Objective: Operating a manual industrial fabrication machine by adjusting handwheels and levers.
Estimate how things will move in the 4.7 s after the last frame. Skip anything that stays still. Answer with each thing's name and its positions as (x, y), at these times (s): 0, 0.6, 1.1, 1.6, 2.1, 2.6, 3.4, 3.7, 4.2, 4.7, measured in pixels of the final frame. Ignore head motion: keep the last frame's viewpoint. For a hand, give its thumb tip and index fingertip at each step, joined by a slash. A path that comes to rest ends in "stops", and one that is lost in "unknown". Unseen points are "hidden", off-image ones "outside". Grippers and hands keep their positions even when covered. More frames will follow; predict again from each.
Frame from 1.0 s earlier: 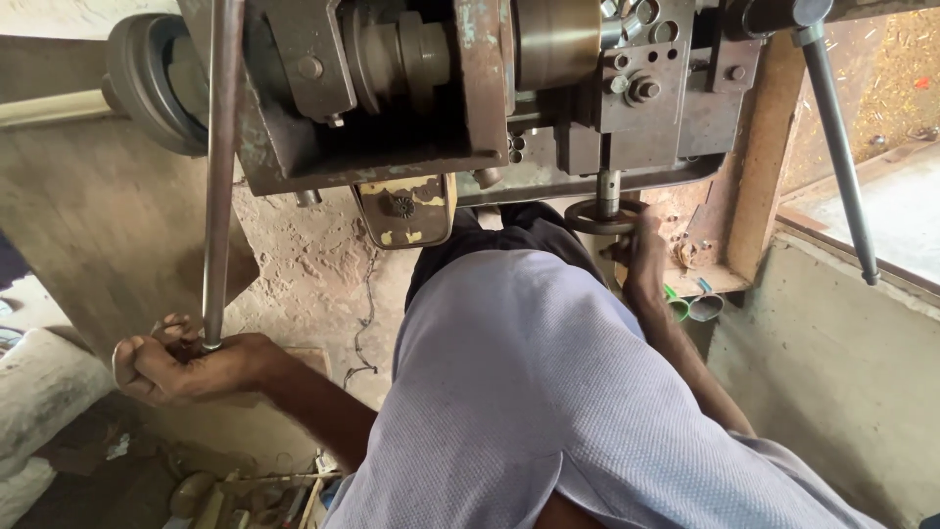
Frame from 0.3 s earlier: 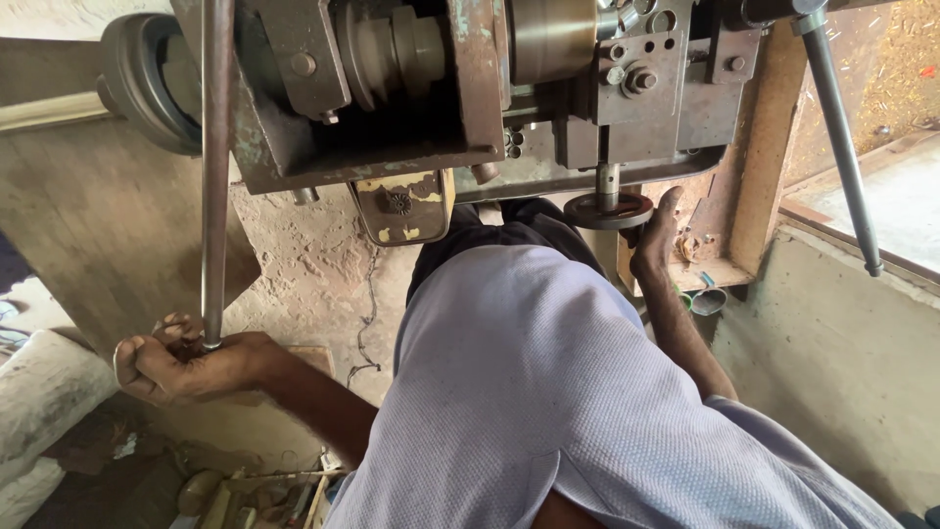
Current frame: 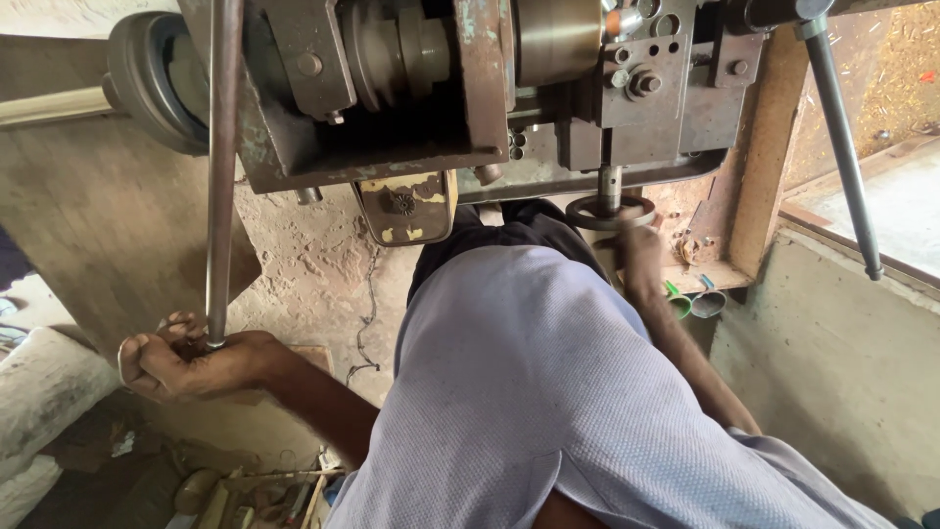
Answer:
right hand: (623, 213)/(610, 217) (570, 232)/(568, 225) (610, 239)/(606, 216) (664, 200)/(616, 209) (682, 195)/(623, 207) (590, 224)/(586, 221) (569, 233)/(566, 227) (602, 217)/(594, 206) (680, 199)/(629, 209) (682, 193)/(628, 209)

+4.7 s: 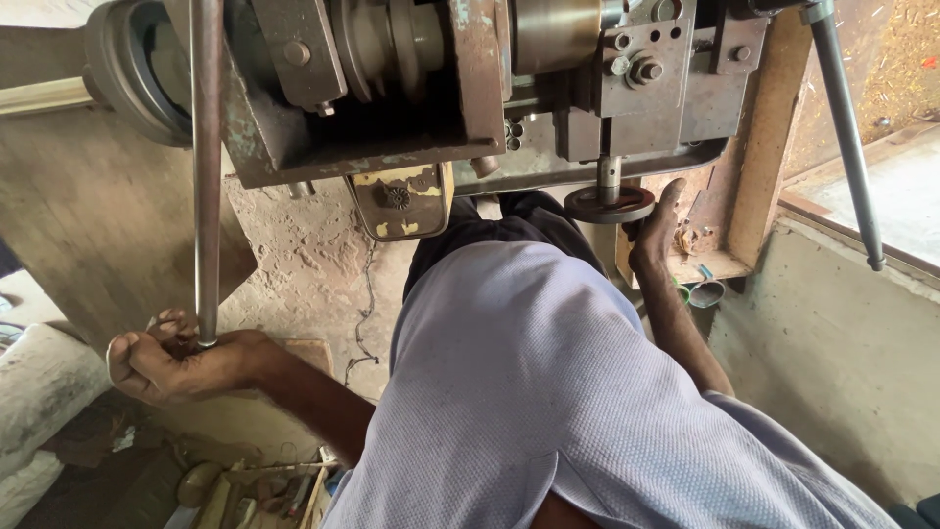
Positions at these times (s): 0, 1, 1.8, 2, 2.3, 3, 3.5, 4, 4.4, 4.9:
long steel lever: (207, 172) (226, 175) (204, 172) (208, 171) (207, 172) (208, 172) (215, 174) (199, 171) stops
left hand: (133, 349)/(126, 332) (172, 327)/(183, 318) (130, 344)/(121, 334) (131, 348)/(128, 328) (133, 348)/(127, 331) (136, 343)/(128, 330) (159, 328)/(166, 324) (125, 346)/(113, 334) stops
right hand: (684, 185)/(629, 201) (596, 214)/(585, 202) (659, 197)/(619, 208) (683, 191)/(628, 204) (684, 187)/(629, 198) (626, 217)/(616, 225) (594, 219)/(577, 205) (572, 220)/(571, 214) (679, 193)/(627, 202) (679, 184)/(623, 202)

